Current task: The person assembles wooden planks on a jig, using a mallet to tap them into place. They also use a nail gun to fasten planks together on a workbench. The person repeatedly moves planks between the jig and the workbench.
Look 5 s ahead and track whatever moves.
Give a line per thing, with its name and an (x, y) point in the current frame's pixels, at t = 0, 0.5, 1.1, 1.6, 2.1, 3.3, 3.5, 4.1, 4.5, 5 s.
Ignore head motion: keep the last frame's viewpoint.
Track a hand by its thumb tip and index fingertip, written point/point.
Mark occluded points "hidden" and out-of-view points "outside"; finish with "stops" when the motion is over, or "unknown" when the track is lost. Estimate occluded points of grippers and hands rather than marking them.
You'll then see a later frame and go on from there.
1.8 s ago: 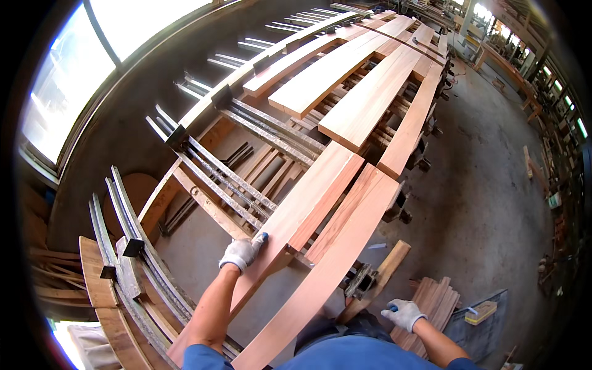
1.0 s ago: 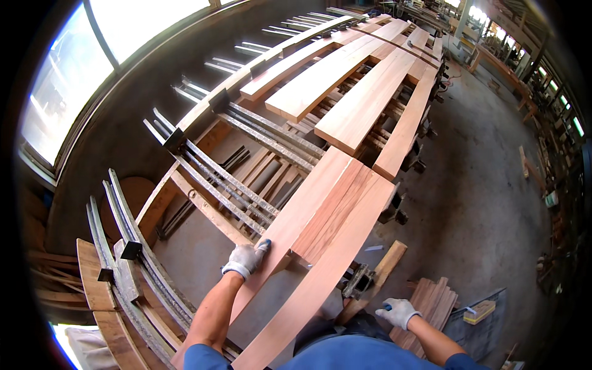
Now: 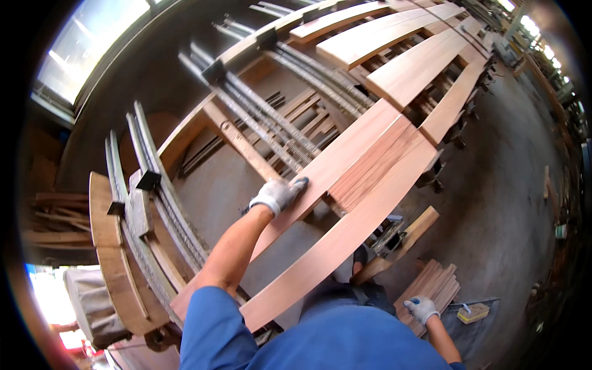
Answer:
long wooden plank with glued side block: (303, 194) (311, 184) (390, 172) hidden hidden hidden hidden hidden hidden hidden
left hand: (305, 181)/(287, 195) (296, 180)/(276, 174) (470, 228)/(470, 216) (503, 171)/(500, 168) (474, 139)/(474, 136) (507, 98)/(505, 98) (507, 110)/(505, 110) (515, 98)/(512, 98) (522, 85)/(520, 86) (522, 97)/(521, 97)
right hand: (404, 306)/(408, 310) (419, 290)/(418, 294) (465, 260)/(462, 263) (459, 268)/(455, 272) (487, 227)/(484, 234) (522, 169)/(521, 173) (531, 161)/(530, 164) (535, 143)/(535, 147) (538, 137)/(538, 143) (547, 121)/(547, 122)

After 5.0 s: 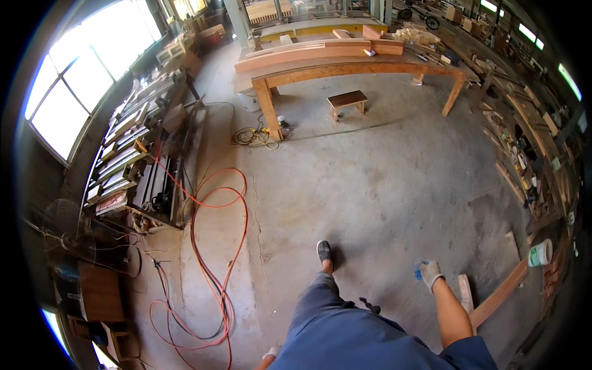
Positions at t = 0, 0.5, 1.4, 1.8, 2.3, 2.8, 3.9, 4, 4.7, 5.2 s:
long wooden plank with side block and white tape: (294, 57) (294, 57) (294, 57) (312, 62) (314, 70) (321, 68) (392, 159) (396, 163) (412, 243) (385, 299)
long wooden plank with glued side block: hidden (339, 43) (339, 43) (339, 43) (339, 43) (334, 55) hidden hidden (286, 179) (257, 283)
left hand: (285, 344)/(282, 349) (298, 165)/(296, 169) (299, 76)/(293, 77) (305, 69)/(302, 63) (302, 75)/(303, 74) (309, 73)/(310, 75) (399, 159)/(397, 174) (402, 161)/(401, 176) (411, 219)/(423, 225) (384, 275)/(393, 277)
right hand: (415, 263)/(415, 267) (405, 277)/(409, 280) (392, 111)/(392, 115) (385, 92)/(387, 97) (368, 44)/(371, 43) (356, 63)/(353, 59) (341, 84)/(339, 83) (339, 86)/(338, 85) (304, 169)/(298, 168) (267, 268)/(259, 268)

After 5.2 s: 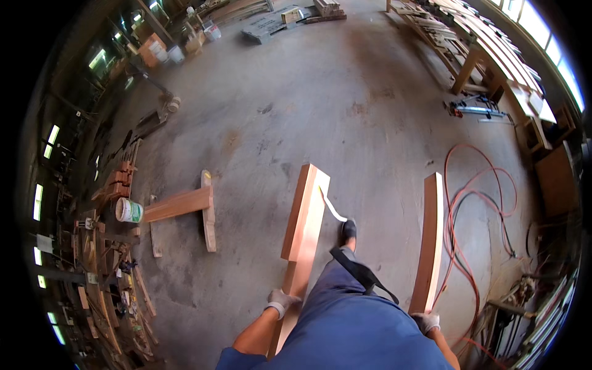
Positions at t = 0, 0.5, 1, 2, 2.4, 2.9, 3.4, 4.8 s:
long wooden plank with side block and white tape: (296, 277) (304, 181) (306, 134) (325, 17) (328, 3) outside outside outside
long wooden plank with glued side block: (423, 301) (430, 205) (419, 113) (389, 35) (387, 34) (372, 18) (375, 4) outside
left hand: (295, 300)/(285, 292) (303, 203)/(292, 204) (311, 149)/(298, 155) (327, 22)/(323, 26) (329, 7)/(326, 9) outside outside outside
right hand: (411, 318)/(418, 315) (427, 222)/(436, 226) (414, 122)/(423, 130) (389, 39)/(397, 43) (391, 36)/(398, 40) (376, 23)/(381, 27) (379, 7)/(382, 10) outside

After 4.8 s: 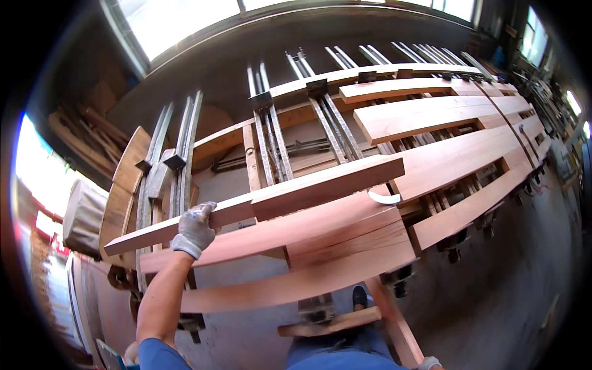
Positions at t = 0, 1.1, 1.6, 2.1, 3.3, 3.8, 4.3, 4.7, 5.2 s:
long wooden plank with side block and white tape: (242, 209) (262, 168) (268, 184) (272, 186) (271, 199) (266, 197) stops
long wooden plank with glued side block: (407, 347) outside (371, 365) (368, 361) hidden (462, 364) (348, 230) (241, 165) (245, 164)
left hand: (219, 225)/(217, 206) (237, 186)/(235, 169) (244, 203)/(247, 181) (252, 211)/(250, 178) (254, 221)/(255, 188) (249, 221)/(251, 187) (305, 237)/(317, 206) (251, 189)/(238, 157) (235, 169)/(227, 171)
right hand: outside/(420, 367) outside outside outside outside outside (371, 279)/(393, 261) (277, 172)/(276, 156) (335, 241)/(350, 224)

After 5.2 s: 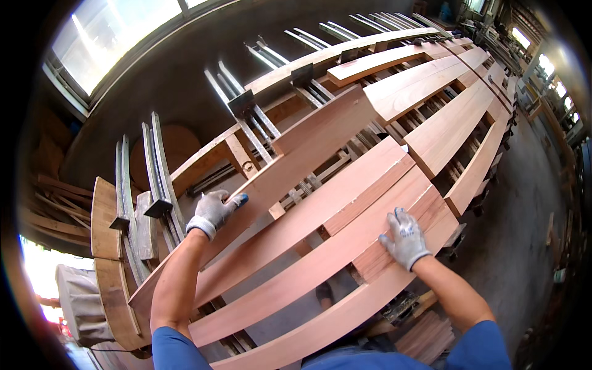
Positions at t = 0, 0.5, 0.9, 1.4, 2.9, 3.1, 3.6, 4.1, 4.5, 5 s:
long wooden plank with side block and white tape: (296, 227) (296, 227) (296, 227) (296, 227) (291, 229) (289, 229) (307, 238) (307, 238) (307, 238) (308, 225)
long wooden plank with glued side block: (264, 190) (286, 188) (286, 186) (288, 190) (277, 197) stops
wooden mallet-like handle with a center hole: (411, 316) (411, 316) (411, 316) (411, 316) (411, 316) (418, 310) (500, 307) (529, 277) (514, 214) (488, 128)
left hand: (242, 197)/(229, 203) (250, 199)/(241, 210) (264, 188)/(253, 201) (269, 196)/(255, 199) (276, 257)/(274, 227) (277, 254)/(269, 222) (434, 318)/(438, 282) (448, 284)/(459, 263) (447, 203)/(454, 171) (383, 169)/(372, 154)
right hand: (382, 236)/(390, 214) (376, 243)/(389, 219) (375, 243)/(388, 219) (374, 243)/(386, 219) (417, 293)/(416, 295) (419, 291)/(420, 292) (489, 290)/(485, 283) (493, 274)/(509, 242) (492, 244)/(498, 226) (475, 160)/(472, 141)

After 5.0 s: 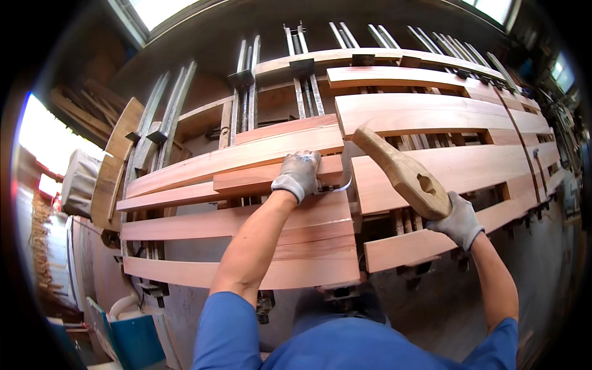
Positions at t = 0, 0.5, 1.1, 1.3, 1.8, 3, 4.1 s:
long wooden plank with side block and white tape: (211, 190) (205, 191) (208, 191) (205, 193) (204, 196) (210, 191) (198, 197)
wooden mallet-like handle with a center hole: (421, 185) (392, 140) (397, 107) (391, 134) (387, 154) (419, 175) (418, 168)
left hand: (316, 181)/(313, 162) (308, 191)/(301, 167) (302, 182)/(303, 167) (302, 185)/(302, 171) (309, 193)/(304, 174) (320, 189)/(322, 157) (244, 191)/(251, 164)
right hand: (429, 226)/(443, 203) (417, 160)/(420, 139) (416, 140)/(420, 123) (419, 151)/(418, 133) (420, 156)/(419, 140) (436, 200)/(444, 182) (346, 177)/(341, 155)

